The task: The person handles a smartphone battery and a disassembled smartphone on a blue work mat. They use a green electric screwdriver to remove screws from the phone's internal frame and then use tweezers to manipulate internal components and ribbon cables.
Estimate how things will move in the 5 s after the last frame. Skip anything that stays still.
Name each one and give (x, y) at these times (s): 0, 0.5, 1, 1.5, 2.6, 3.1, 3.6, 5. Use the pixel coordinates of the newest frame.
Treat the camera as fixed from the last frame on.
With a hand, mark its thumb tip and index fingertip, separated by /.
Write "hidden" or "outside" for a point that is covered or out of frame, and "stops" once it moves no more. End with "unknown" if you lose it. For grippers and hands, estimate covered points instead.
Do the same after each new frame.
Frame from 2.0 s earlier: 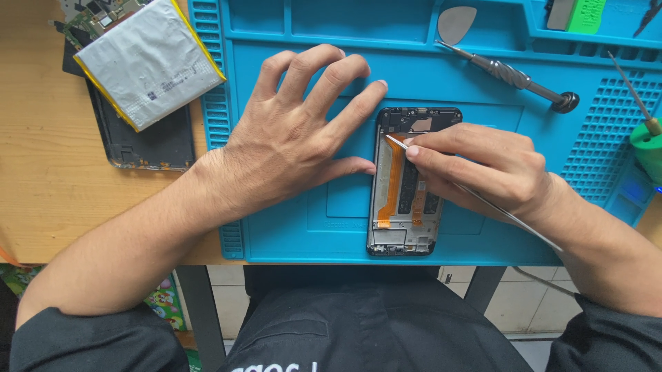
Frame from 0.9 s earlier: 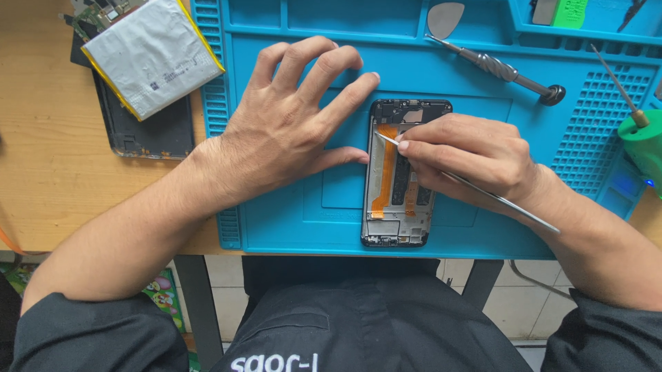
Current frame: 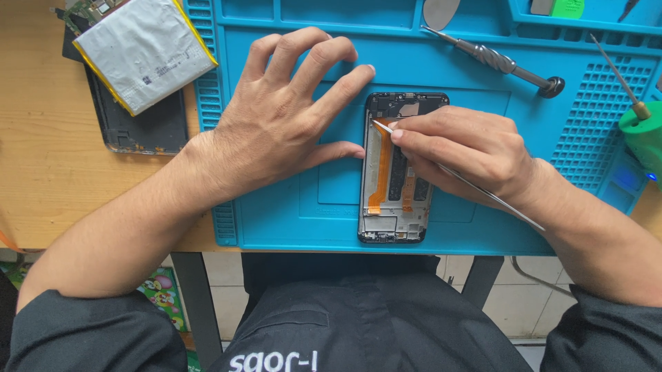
thin metal pry tool: (459, 177) (464, 195) (461, 197) (461, 193) (466, 188) (467, 193) (465, 193) (466, 210)
right hand: (404, 157)/(394, 139) (400, 180)/(401, 159) (402, 187)/(398, 161) (401, 176)/(396, 156) (398, 183)/(392, 164) (400, 188)/(391, 168) (402, 189)/(394, 165) (395, 205)/(393, 187)

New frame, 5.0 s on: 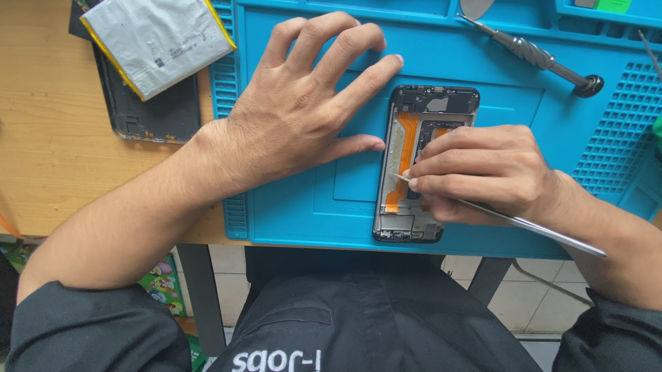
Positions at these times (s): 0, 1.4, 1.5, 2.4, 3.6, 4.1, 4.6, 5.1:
thin metal pry tool: (498, 214) (488, 220) (489, 220) (484, 211) (482, 188) (479, 188) (483, 187) (507, 177)
right hand: (421, 206)/(419, 186) (422, 207)/(417, 179) (423, 207)/(417, 180) (423, 197)/(415, 169) (431, 165)/(426, 144) (425, 167)/(421, 144) (427, 167)/(420, 144) (435, 162)/(428, 142)

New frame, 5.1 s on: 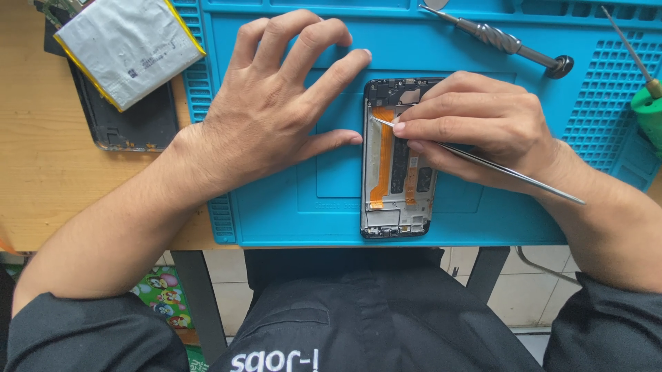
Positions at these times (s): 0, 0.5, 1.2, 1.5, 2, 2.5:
thin metal pry tool: (478, 160) (467, 170) (447, 172) (462, 175) (466, 198) (504, 135)
left hand: (377, 140)/(357, 54) (375, 128)/(359, 71) (376, 128)/(358, 69) (374, 135)/(362, 71) (362, 131)/(365, 133) (40, 279)/(34, 270)
right hand: (407, 151)/(398, 131) (408, 152)/(399, 131) (397, 153)/(388, 132) (408, 159)/(399, 137) (443, 228)/(396, 163) (529, 187)/(468, 76)

